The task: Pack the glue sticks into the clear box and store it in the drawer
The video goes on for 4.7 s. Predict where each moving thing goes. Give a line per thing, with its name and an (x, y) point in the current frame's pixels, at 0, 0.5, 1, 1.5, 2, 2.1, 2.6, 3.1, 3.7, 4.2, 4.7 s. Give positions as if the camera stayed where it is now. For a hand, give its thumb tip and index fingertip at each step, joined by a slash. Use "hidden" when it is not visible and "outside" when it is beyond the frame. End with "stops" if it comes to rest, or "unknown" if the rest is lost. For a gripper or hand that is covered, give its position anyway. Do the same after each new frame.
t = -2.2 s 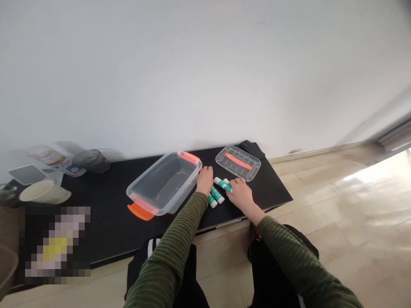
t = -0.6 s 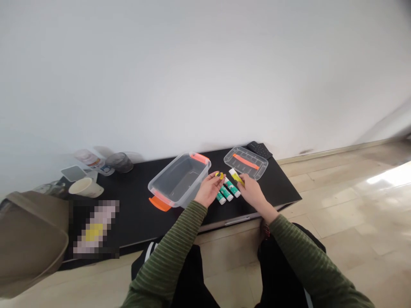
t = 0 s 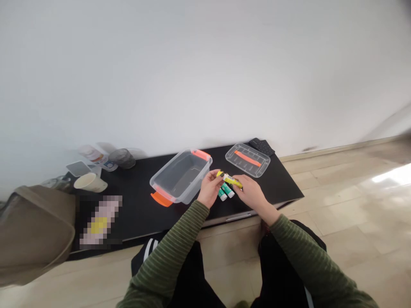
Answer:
clear plastic box with orange latches: (182, 177) (182, 177) (182, 177) (182, 177) (186, 177) (183, 181) (180, 188) (184, 188) (191, 190) (195, 187) (195, 188)
yellow glue stick: (234, 181) (232, 182) (232, 180) (225, 183) (207, 182) (200, 179) (168, 209) (180, 214) (188, 213) (191, 211) (192, 212)
yellow glue stick cap: (220, 174) (224, 177) (225, 177) (217, 176) (198, 176) (190, 173) (164, 209) (173, 212) (180, 212) (183, 209) hidden
green and white glue stick: (233, 183) (233, 183) (233, 183) (233, 183) (233, 183) (233, 183) (233, 183) (233, 183) (232, 181) (236, 179) (189, 187)
left hand: (223, 175)/(219, 172) (222, 174)/(220, 173) (222, 175)/(220, 174) (206, 173)/(203, 165) (159, 185)/(159, 172) (157, 190)/(157, 176) (156, 207)/(150, 192) (161, 206)/(157, 191) (167, 205)/(163, 188) (172, 202)/(167, 186) (172, 202)/(168, 186)
right hand: (236, 185)/(232, 180) (235, 186)/(230, 179) (236, 185)/(230, 178) (226, 185)/(221, 183) (210, 185)/(207, 180) (202, 186)/(199, 180) (173, 211)/(174, 206) (178, 200)/(177, 201) (235, 184)/(236, 181) (239, 182)/(240, 179) (195, 190)/(195, 184)

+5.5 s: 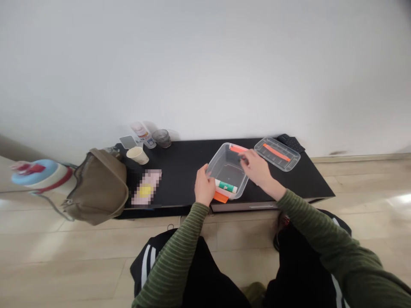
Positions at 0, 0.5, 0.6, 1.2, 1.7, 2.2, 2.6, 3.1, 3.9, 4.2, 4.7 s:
green and white glue stick: hidden (260, 172) (259, 171) (265, 157) (229, 171) (225, 180) (228, 180) stops
green and white glue stick: (256, 176) (256, 176) (256, 176) (256, 176) (256, 176) (256, 176) (256, 176) (254, 173) (264, 153) (232, 166) (230, 173)
right hand: (242, 161)/(239, 157) (262, 175)/(262, 174) (262, 175)/(262, 175) (264, 165)/(265, 163) (236, 174)/(238, 173) (231, 183)/(229, 181) (245, 155)/(239, 152) (257, 176)/(258, 173) (262, 162)/(261, 159) (237, 170)/(237, 167) (239, 176)/(237, 174)

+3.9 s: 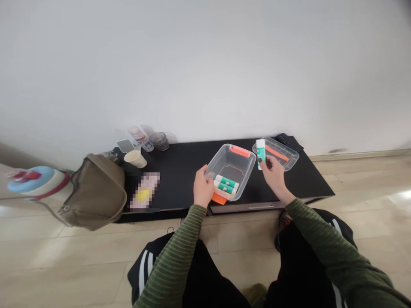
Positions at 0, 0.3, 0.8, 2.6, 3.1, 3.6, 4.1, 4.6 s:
clear plastic box with orange latches: (230, 172) (231, 172) (231, 172) (240, 169) stops
clear lid with orange handle: (277, 153) (277, 153) (277, 153) (281, 133) (243, 160) (242, 165) stops
green and white glue stick: (225, 187) (225, 187) (225, 188) (229, 175) stops
green and white glue stick: (227, 181) (227, 181) (227, 182) (235, 174) stops
green and white glue stick: (261, 153) (230, 168) (228, 174) (256, 169) stops
left hand: (209, 180)/(207, 166) (209, 180)/(208, 165) (210, 180)/(208, 165) (213, 154)/(214, 161) (216, 155)/(219, 164) unknown
right hand: (259, 162)/(259, 159) (234, 171)/(235, 168) (237, 177)/(236, 174) (323, 137)/(314, 139) (268, 140)/(264, 149) (258, 144)/(255, 150) (258, 144)/(255, 151) (261, 160)/(263, 157)

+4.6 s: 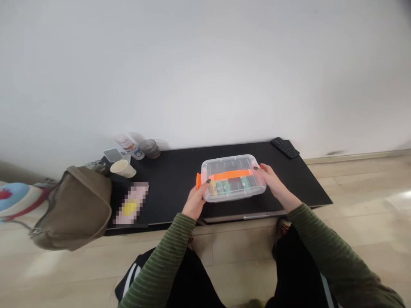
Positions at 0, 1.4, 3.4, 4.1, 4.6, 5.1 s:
clear plastic box with orange latches: (232, 181) (232, 180) hidden (241, 214) (242, 255) (238, 251)
clear lid with orange handle: (232, 175) (232, 175) hidden (241, 209) (243, 250) (239, 246)
yellow glue stick: (213, 189) (215, 189) hidden (224, 225) hidden hidden
green and white glue stick: (220, 187) (222, 186) hidden (231, 220) (245, 257) (243, 254)
green and white glue stick: (226, 186) (227, 186) hidden (239, 218) (251, 256) (248, 253)
green and white glue stick: (245, 183) (246, 182) hidden (259, 211) (258, 254) (254, 252)
pale lilac drawer: (255, 216) (255, 216) hidden (278, 289) stops
left hand: (211, 181)/(212, 179) (211, 179)/(206, 172) unknown

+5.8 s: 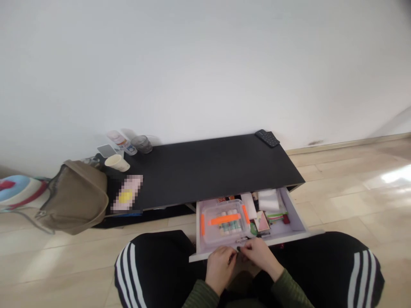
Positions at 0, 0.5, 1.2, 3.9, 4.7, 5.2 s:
clear plastic box with orange latches: (224, 222) (224, 222) (224, 222) (224, 222) (223, 222) (252, 216)
clear lid with orange handle: (225, 219) (225, 219) (225, 219) (225, 219) (223, 219) (250, 211)
pale lilac drawer: (256, 246) (249, 221) (242, 199) (250, 228) (254, 240) (252, 237)
left hand: (232, 256)/(237, 259) (230, 229)/(234, 230) (226, 235)/(225, 232) unknown
right hand: (241, 248)/(242, 259) (236, 218)/(237, 230) (237, 231)/(234, 220) (242, 217)/(243, 219) (242, 224)/(245, 222) (269, 213)/(269, 207)

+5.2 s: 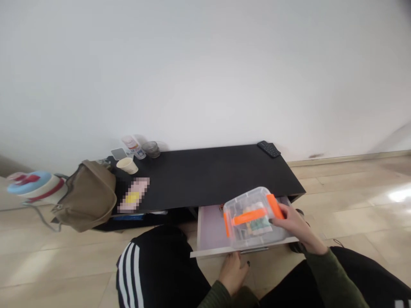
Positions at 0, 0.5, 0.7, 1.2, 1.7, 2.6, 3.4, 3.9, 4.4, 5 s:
clear plastic box with orange latches: (253, 220) (247, 185) (236, 178) (223, 173) (224, 172) (222, 172) (213, 168) (213, 168) (213, 168) (209, 166)
clear lid with orange handle: (252, 216) (246, 179) (236, 173) (223, 167) (224, 166) (235, 156) (257, 161) stops
yellow glue stick: hidden (226, 196) (221, 191) (209, 179) (209, 177) (208, 179) (202, 179) (201, 179) (201, 180) (198, 179)
yellow glue stick cap: hidden hidden hidden hidden (208, 174) (207, 175) (199, 176) (199, 177) (199, 178) (196, 176)
green and white glue stick: hidden (236, 194) (229, 189) (214, 178) (214, 177) (216, 178) (206, 176) (206, 178) (206, 179) (203, 176)
green and white glue stick: hidden (243, 192) (236, 187) (220, 177) (220, 175) (222, 175) (214, 170) (213, 171) (211, 173) (235, 182)
green and white glue stick: hidden (250, 190) (243, 186) (226, 175) (226, 174) (234, 172) (222, 165) (217, 167) (212, 168) (239, 175)
pale lilac drawer: (253, 246) (246, 210) (243, 207) stops
left hand: (246, 264)/(243, 252) (219, 201)/(222, 199) (203, 178)/(208, 181) (203, 168)/(203, 175) (198, 169)/(201, 178) (199, 174)/(200, 180) (192, 176)/(195, 180) (194, 177)/(196, 182) (196, 177)/(198, 182) (206, 189)/(208, 191)
right hand: (271, 219)/(270, 213) (269, 181)/(266, 178) (258, 174)/(256, 171) (245, 168)/(243, 172) (248, 165)/(246, 168) (259, 153)/(267, 141) (274, 173)/(267, 171) unknown

